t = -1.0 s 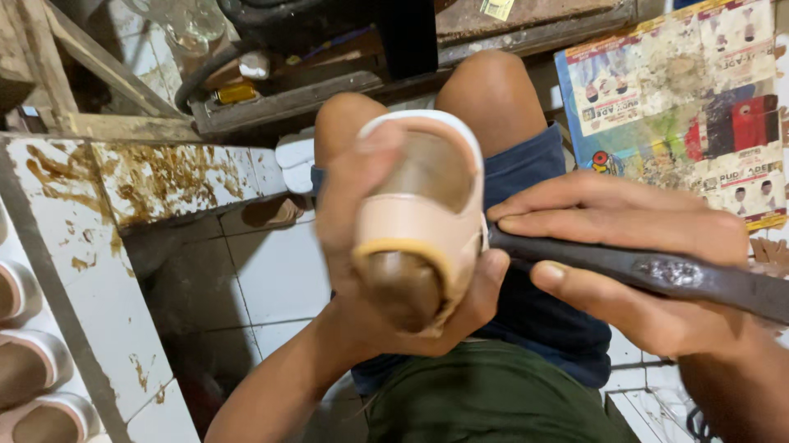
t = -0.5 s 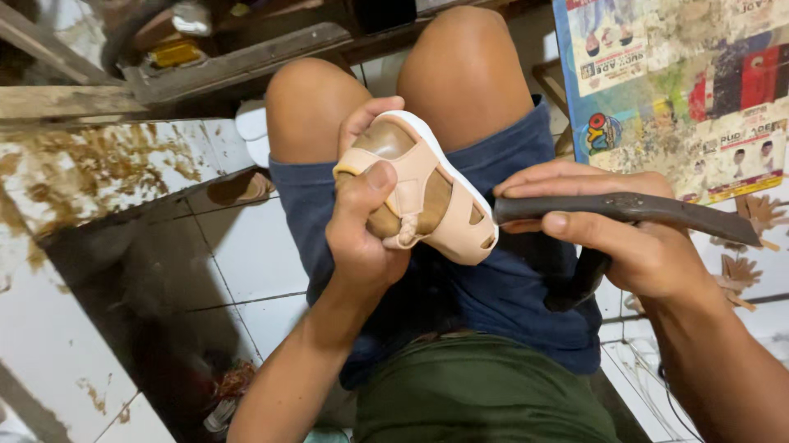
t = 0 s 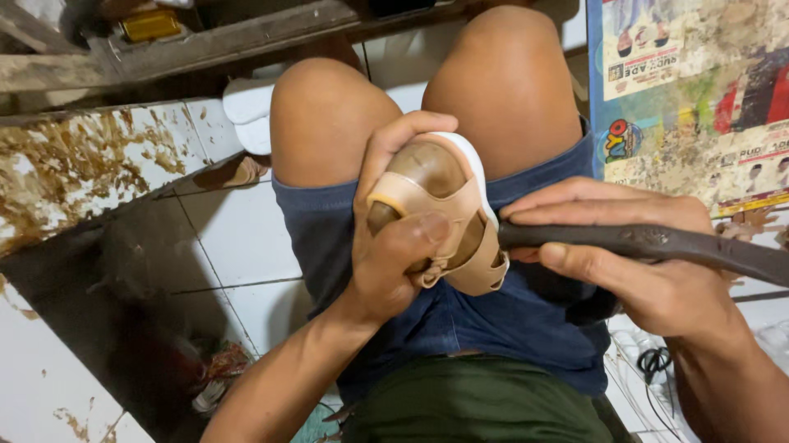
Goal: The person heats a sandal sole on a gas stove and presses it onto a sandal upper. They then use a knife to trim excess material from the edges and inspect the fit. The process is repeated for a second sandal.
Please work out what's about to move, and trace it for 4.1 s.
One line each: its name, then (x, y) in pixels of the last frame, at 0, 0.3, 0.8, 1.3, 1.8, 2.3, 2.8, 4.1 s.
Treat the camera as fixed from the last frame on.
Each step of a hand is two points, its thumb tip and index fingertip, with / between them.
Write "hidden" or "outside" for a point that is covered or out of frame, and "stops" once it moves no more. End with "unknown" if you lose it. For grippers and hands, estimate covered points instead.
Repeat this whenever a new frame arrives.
peach sandal with white sole on a shoe last: (441, 212) (448, 224) (456, 217) (460, 224) (486, 236) (556, 202) (557, 215) (465, 49)
dark metal T-shaped cobbler's hammer: (635, 244) (646, 233) (663, 194) (665, 195) (710, 102) (671, 137) (674, 160) (674, 160)
left hand: (434, 221)/(439, 129) (458, 228)/(461, 147) (449, 203)/(463, 129) (465, 237)/(469, 157) (535, 334)/(493, 143) (609, 307)/(567, 100) (611, 326)/(612, 110) (484, 84)/outside
right hand: (556, 255)/(527, 226) (545, 256)/(512, 225) (574, 230)/(532, 201) (559, 223)/(530, 189) (667, 97)/(654, 65) (631, 142)/(685, 60) (531, 268)/(596, 215) (517, 47)/outside

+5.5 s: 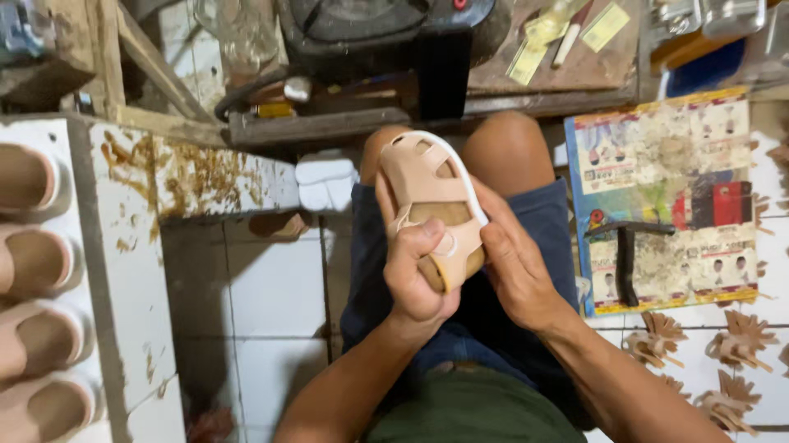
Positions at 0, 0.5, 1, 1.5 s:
peach sandal with white sole on a shoe last: (432, 209) (446, 209) (458, 239) (448, 267)
left hand: (423, 231)/(406, 152) (456, 237)/(418, 161) (487, 264)/(430, 200) (460, 263)/(420, 233)
right hand: (491, 222)/(466, 172) (494, 217)/(456, 184) (468, 319)/(467, 213) (463, 340)/(463, 232)

